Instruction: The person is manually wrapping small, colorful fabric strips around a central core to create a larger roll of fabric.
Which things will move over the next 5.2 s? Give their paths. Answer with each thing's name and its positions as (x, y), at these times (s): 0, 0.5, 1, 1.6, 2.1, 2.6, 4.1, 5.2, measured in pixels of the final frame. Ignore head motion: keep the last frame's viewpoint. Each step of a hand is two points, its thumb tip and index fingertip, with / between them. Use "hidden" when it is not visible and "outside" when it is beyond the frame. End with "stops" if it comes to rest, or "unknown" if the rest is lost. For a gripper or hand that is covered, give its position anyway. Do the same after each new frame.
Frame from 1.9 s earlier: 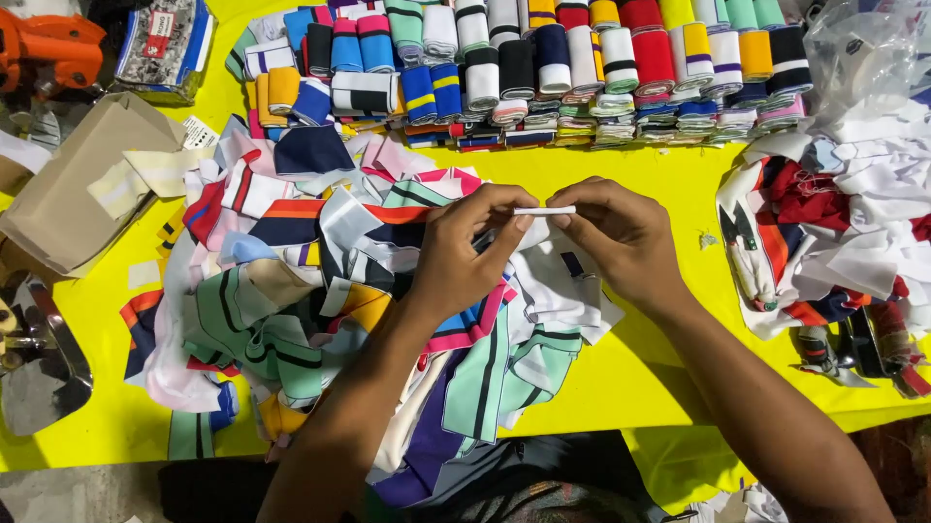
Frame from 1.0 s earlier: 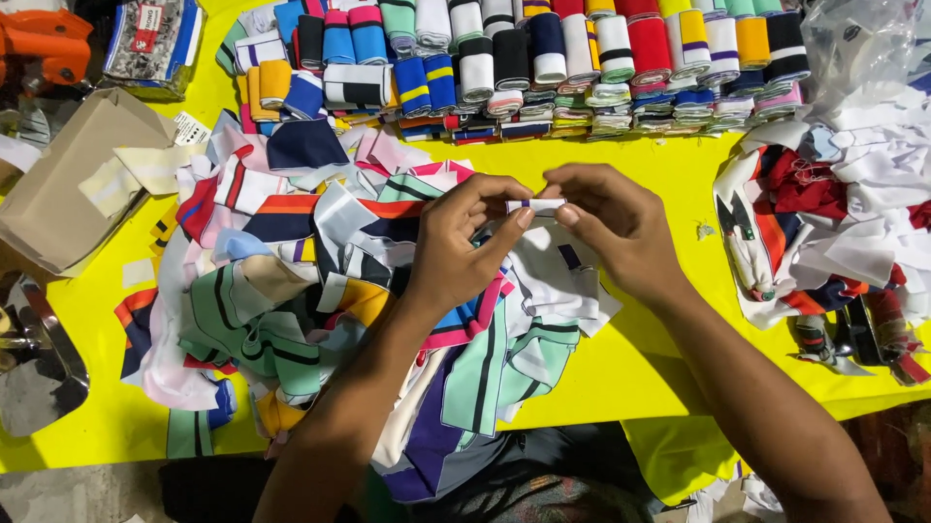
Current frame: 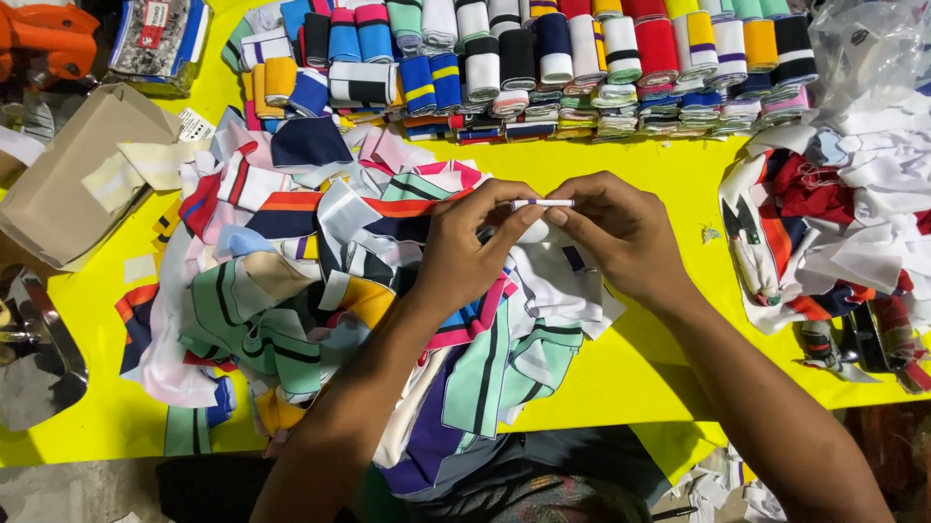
left hand: (533, 209)/(536, 198) (531, 234)/(534, 212) (540, 218)/(541, 198) (531, 207)/(535, 197) (517, 217)/(528, 205) (528, 216)/(529, 193) (532, 203)/(534, 192) (538, 214)/(538, 199)

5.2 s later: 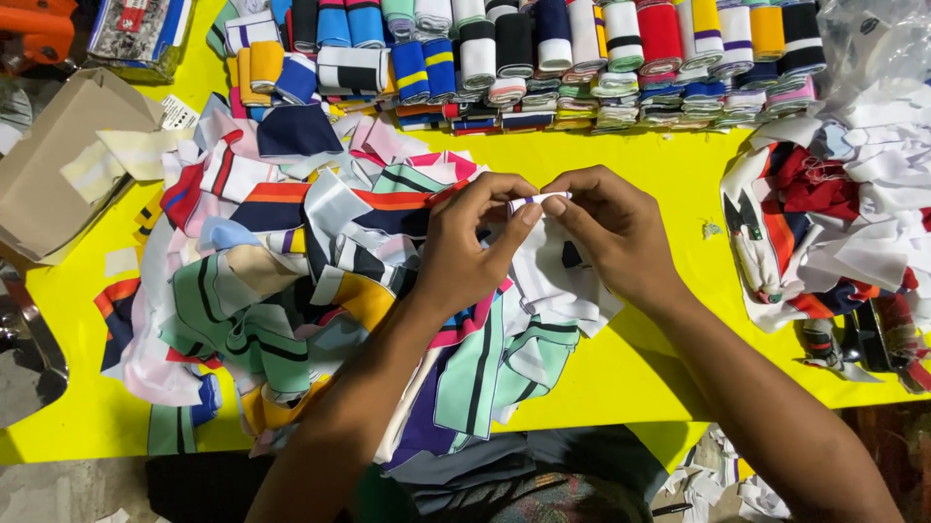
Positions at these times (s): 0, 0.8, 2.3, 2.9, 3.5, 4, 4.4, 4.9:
left hand: (533, 207)/(533, 192) (513, 224)/(527, 201) (527, 201)/(533, 191) (532, 212)/(532, 183) (526, 200)/(529, 187) (523, 219)/(531, 195) (535, 211)/(529, 177) (528, 209)/(530, 191)

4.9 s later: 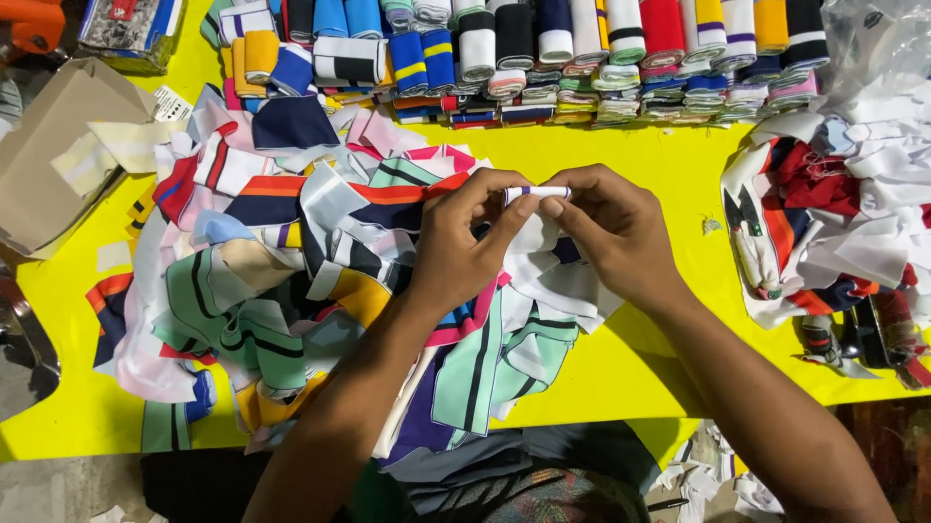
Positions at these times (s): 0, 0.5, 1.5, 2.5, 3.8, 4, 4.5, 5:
left hand: (527, 205)/(529, 187) (524, 216)/(530, 189) (518, 195)/(531, 182) (526, 201)/(531, 190) (531, 208)/(518, 183) (530, 203)/(525, 191) (585, 444)/(625, 344) (661, 349)/(690, 324)
right hand: (553, 207)/(542, 188) (568, 203)/(551, 182) (560, 198)/(537, 161) (559, 204)/(550, 183) stops

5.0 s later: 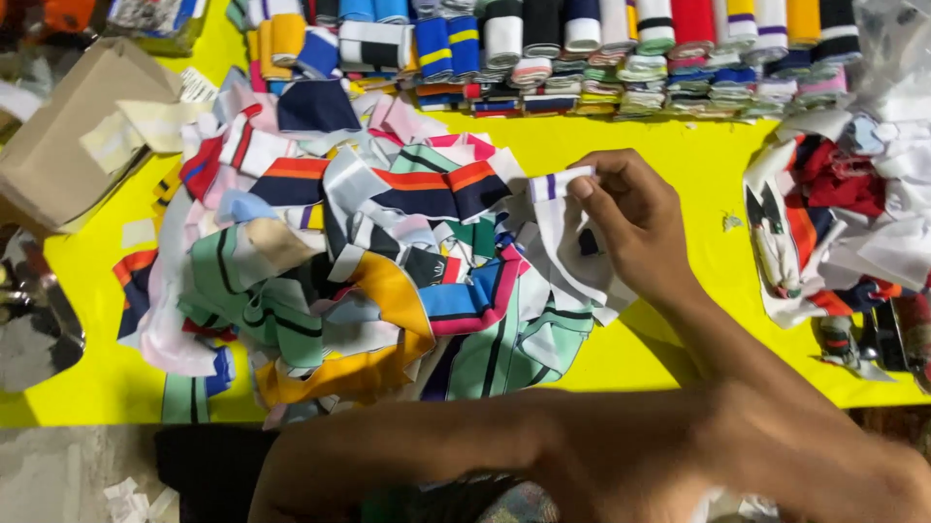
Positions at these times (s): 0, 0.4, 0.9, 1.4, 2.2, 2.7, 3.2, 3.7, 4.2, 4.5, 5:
white fabric strip roll with purple stripes: (560, 186) (568, 172) (569, 169) (567, 171) (560, 185) (555, 173) (549, 183) (565, 174) (565, 175) (561, 185) (556, 177)
left hand: (693, 327)/(721, 304) (562, 188)/(543, 222) (561, 179)/(561, 169) (558, 180)/(563, 166) (554, 191)/(551, 173) (558, 182)/(555, 167) (567, 196)/(539, 132) (559, 183)/(557, 170) (546, 187)/(550, 168) (552, 190)/(550, 177) (555, 181)/(553, 171)
right hand: (581, 184)/(572, 166) (588, 181)/(582, 161) (585, 181)/(579, 159) (585, 184)/(577, 164) (584, 199)/(575, 164) (580, 187)/(569, 159) (570, 193)/(554, 176) (581, 188)/(572, 162) (582, 187)/(574, 162) (584, 193)/(575, 162) (574, 188)/(565, 160)

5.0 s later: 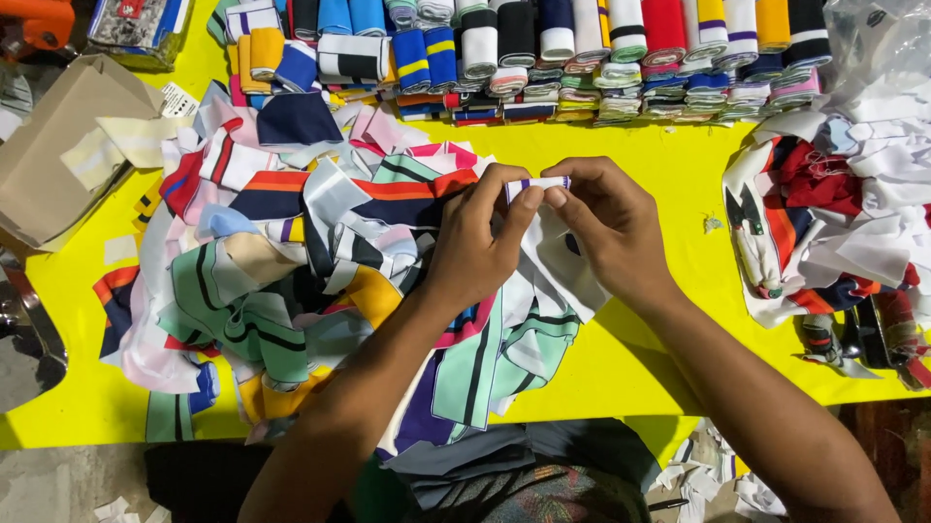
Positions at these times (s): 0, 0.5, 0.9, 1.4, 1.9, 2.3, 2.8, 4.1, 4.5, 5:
white fabric strip roll with purple stripes: (537, 187) (541, 188) (539, 190) (542, 189) (539, 196) (575, 131) (617, 84) (535, 185) (527, 177) (532, 184)
left hand: (534, 193)/(534, 181) (540, 195)/(541, 197) (540, 195)/(538, 196) (541, 200)/(541, 200) (543, 211)/(542, 197) (574, 255)/(569, 241) (558, 243)/(552, 254) (529, 198)/(522, 166) (520, 185)/(515, 177) (529, 186)/(523, 175)
right hand: (555, 198)/(546, 170) (561, 196)/(549, 177) (558, 196)/(546, 180) (562, 197)/(550, 185) (557, 199)/(546, 179) (597, 138)/(595, 109) (643, 95)/(640, 70) (556, 196)/(548, 159) (562, 187)/(562, 137) (554, 206)/(543, 175)

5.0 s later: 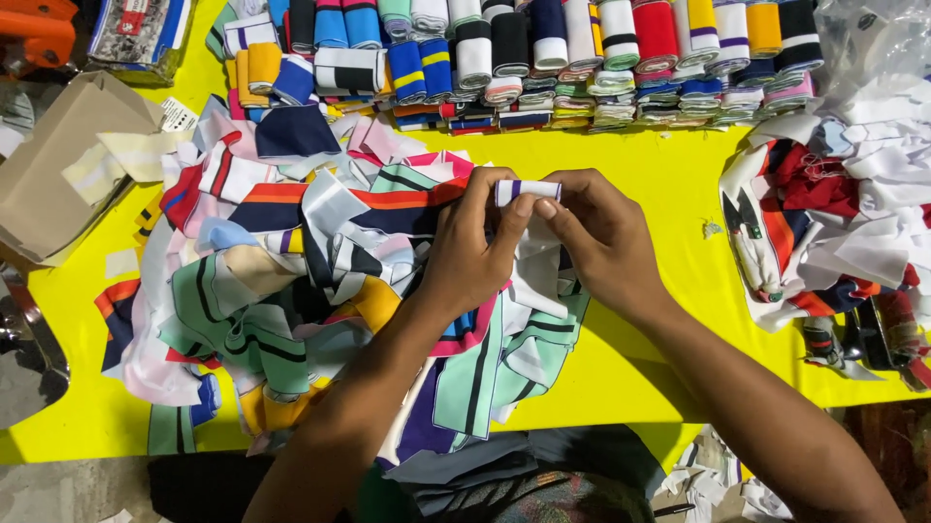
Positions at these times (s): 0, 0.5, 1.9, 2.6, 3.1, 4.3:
left hand: (524, 195)/(519, 183) (529, 204)/(522, 197) (524, 198)/(522, 195) (541, 209)/(526, 181) (520, 203)/(518, 183) (527, 209)/(531, 193)
right hand: (551, 213)/(539, 182) (557, 206)/(543, 181) (549, 208)/(538, 189) (544, 219)/(529, 200) (555, 206)/(546, 183) (551, 208)/(538, 179)

